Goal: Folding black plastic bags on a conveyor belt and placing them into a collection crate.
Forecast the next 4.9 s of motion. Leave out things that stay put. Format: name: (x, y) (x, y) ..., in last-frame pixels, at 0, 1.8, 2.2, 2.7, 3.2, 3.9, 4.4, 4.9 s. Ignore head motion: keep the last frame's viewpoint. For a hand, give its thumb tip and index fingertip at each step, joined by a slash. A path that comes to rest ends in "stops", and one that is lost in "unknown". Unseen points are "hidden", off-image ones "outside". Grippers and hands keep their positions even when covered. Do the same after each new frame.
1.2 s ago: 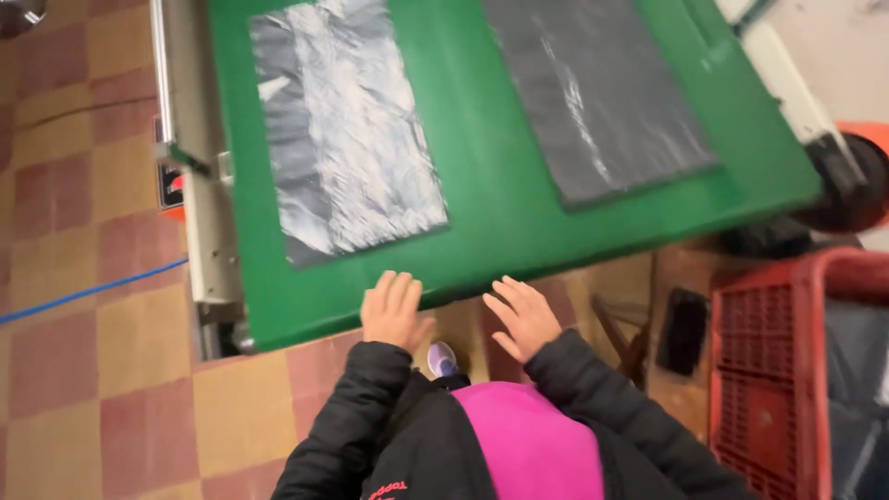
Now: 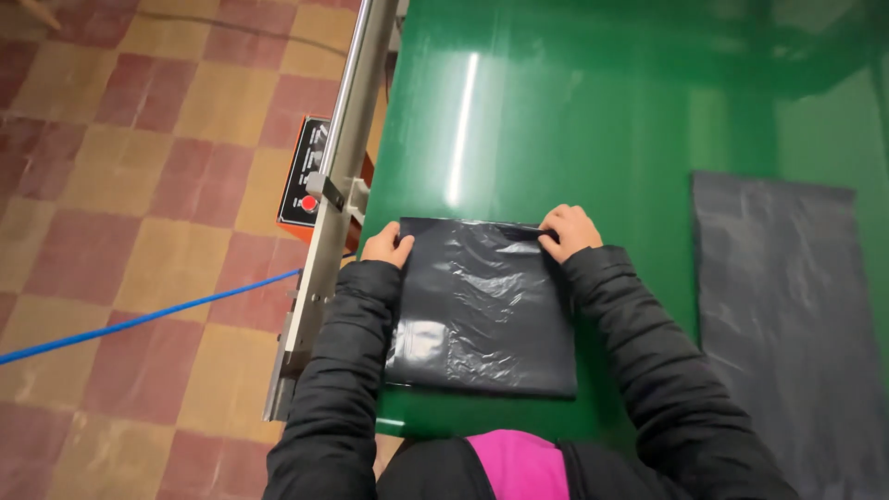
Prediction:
black plastic bag: (483, 306) (612, 336) (576, 315) (641, 316) (657, 287) stops
black plastic bag: (792, 333) (792, 333) (792, 333) (792, 333) (884, 253) (858, 233) (887, 209) outside
left hand: (412, 236)/(398, 232) (437, 278)/(441, 281) (534, 290)/(539, 296) (577, 265)/(557, 252) (771, 374)/(793, 367) (680, 164)/(676, 149) (714, 201)/(696, 175) (644, 208)/(648, 206)

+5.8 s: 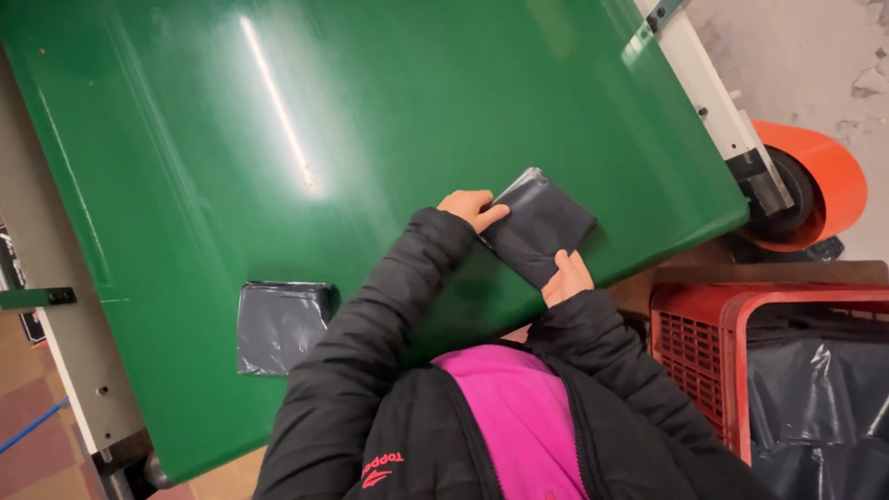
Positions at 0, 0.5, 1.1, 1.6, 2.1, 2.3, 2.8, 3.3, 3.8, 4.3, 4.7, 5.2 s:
black plastic bag: (283, 328) (283, 328) (347, 268) (359, 284) (722, 395) outside (880, 464) hidden hidden hidden hidden hidden
black plastic bag: (539, 226) (563, 228) (365, 251) (368, 274) (711, 386) outside outside hidden hidden hidden hidden hidden
black plastic bag: hidden hidden hidden hidden hidden hidden hidden (285, 114) (324, 220) (360, 307) (379, 301) (374, 295)
left hand: (505, 208)/(489, 211) (533, 246)/(520, 236) (349, 238)/(329, 229) (371, 262)/(359, 249) (589, 340)/(612, 318) (642, 367)/(660, 354) (629, 373)/(634, 365) (529, 378)/(529, 354) (359, 351)/(351, 320) (342, 430)/(336, 417) (293, 248)/(290, 240) (281, 241)/(265, 239)
right hand: (562, 250)/(555, 238) (577, 250)/(583, 224) (408, 255)/(423, 217) (403, 278)/(416, 222) (615, 354)/(624, 332) outside outside (699, 394)/(702, 355) (437, 353)/(422, 311) (501, 363)/(494, 357) (433, 216)/(432, 206) (406, 206)/(407, 192)

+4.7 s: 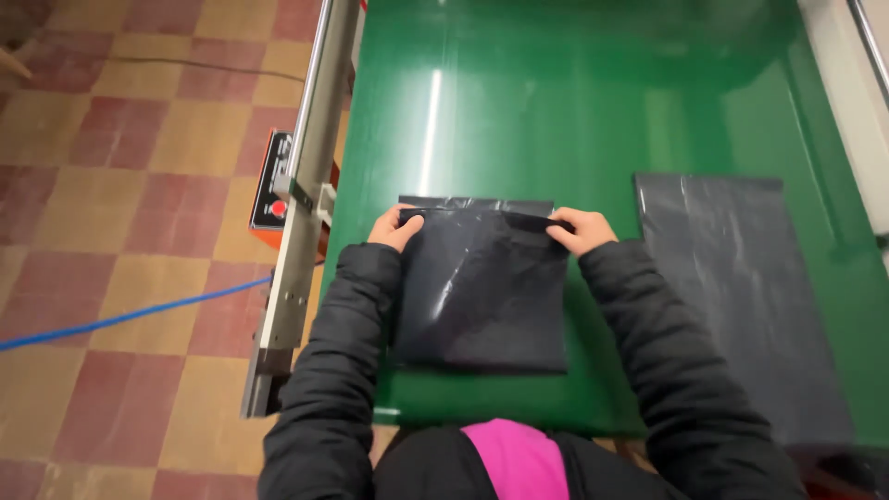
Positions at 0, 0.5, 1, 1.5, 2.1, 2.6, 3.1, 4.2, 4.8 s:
black plastic bag: (481, 286) (478, 278) (477, 257) (487, 278) (508, 275) (508, 259) (522, 240) stops
black plastic bag: (743, 312) (743, 312) (743, 312) (743, 312) (743, 312) (743, 312) (742, 220) (689, 191) (690, 184)
left hand: (420, 219)/(418, 213) (406, 214)/(392, 208) (402, 232)/(443, 238) (425, 305)/(408, 271) (477, 328)/(473, 323) (468, 252)/(450, 255) (659, 357)/(683, 347) (574, 181)/(563, 181) (549, 178)/(587, 188)
right hand: (551, 228)/(551, 220) (525, 215)/(531, 203) (524, 237)/(520, 223) (542, 313)/(536, 307) (486, 340)/(475, 323) (521, 286)/(513, 285) (663, 379)/(669, 355) (694, 173)/(711, 141) (705, 196)/(706, 187)

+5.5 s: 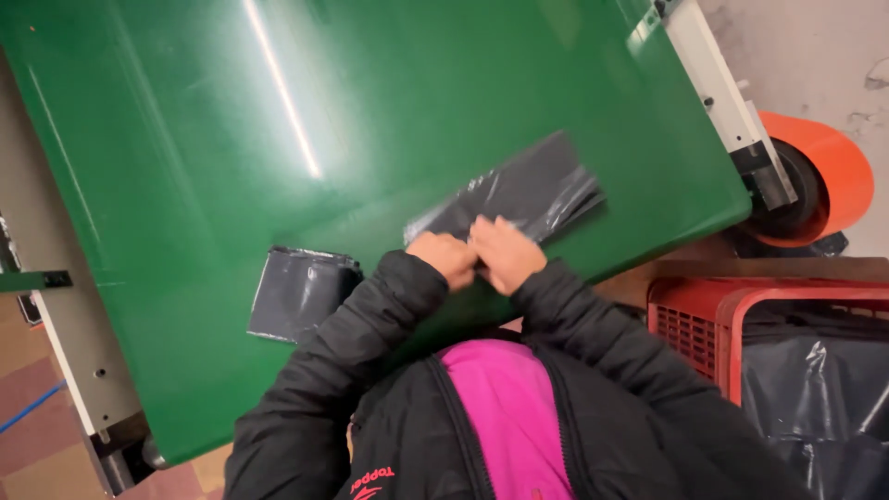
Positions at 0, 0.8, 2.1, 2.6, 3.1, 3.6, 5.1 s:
black plastic bag: (301, 294) (301, 294) (360, 340) (625, 321) (818, 428) (762, 358) hidden
black plastic bag: (511, 201) (540, 238) (375, 322) (628, 317) (822, 425) (765, 355) hidden
black plastic bag: hidden hidden hidden hidden hidden (235, 45) (253, 265)
left hand: (469, 268)/(466, 263) (509, 243)/(490, 230) (326, 312)/(310, 287) (119, 204)/(101, 181) unknown
right hand: (488, 268)/(473, 236) (550, 242)/(554, 214) (432, 302)/(430, 271) (646, 352)/(643, 361) (810, 447)/(822, 463) (729, 383)/(765, 395) (307, 183)/(315, 173)

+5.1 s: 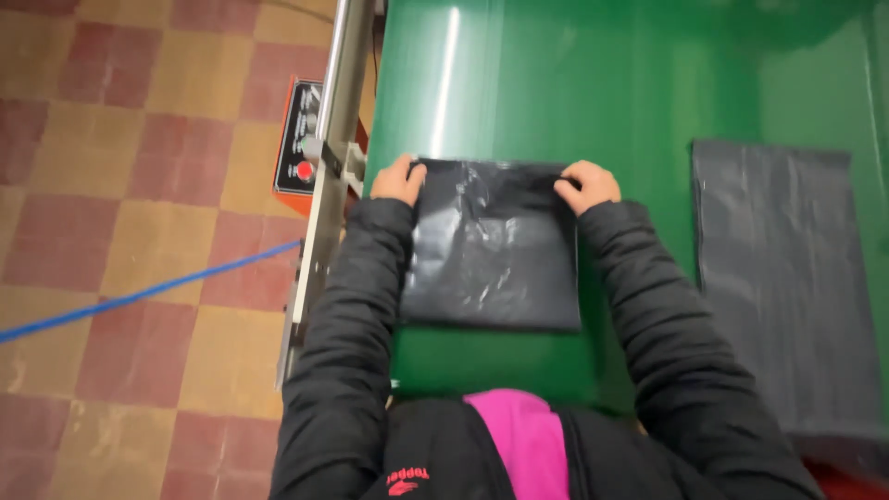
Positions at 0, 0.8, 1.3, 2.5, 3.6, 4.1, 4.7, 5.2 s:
black plastic bag: (493, 244) (469, 246) (502, 261) (611, 249) stops
black plastic bag: (785, 299) (785, 299) (785, 299) (785, 299) (737, 195) (756, 196) (792, 215) (762, 262)
left hand: (423, 168)/(415, 161) (373, 214)/(419, 212) (442, 305)/(438, 271) (687, 319)/(708, 305) (638, 137)/(629, 142) (688, 162)/(691, 174) (712, 246)/(711, 207) (754, 249)/(730, 262)
right hand: (558, 183)/(565, 176) (543, 255)/(535, 239) (553, 297)/(544, 285) (705, 372)/(704, 360) (836, 132)/(870, 99) (826, 142)/(831, 119) (837, 264)/(836, 247) (736, 316)/(731, 303)

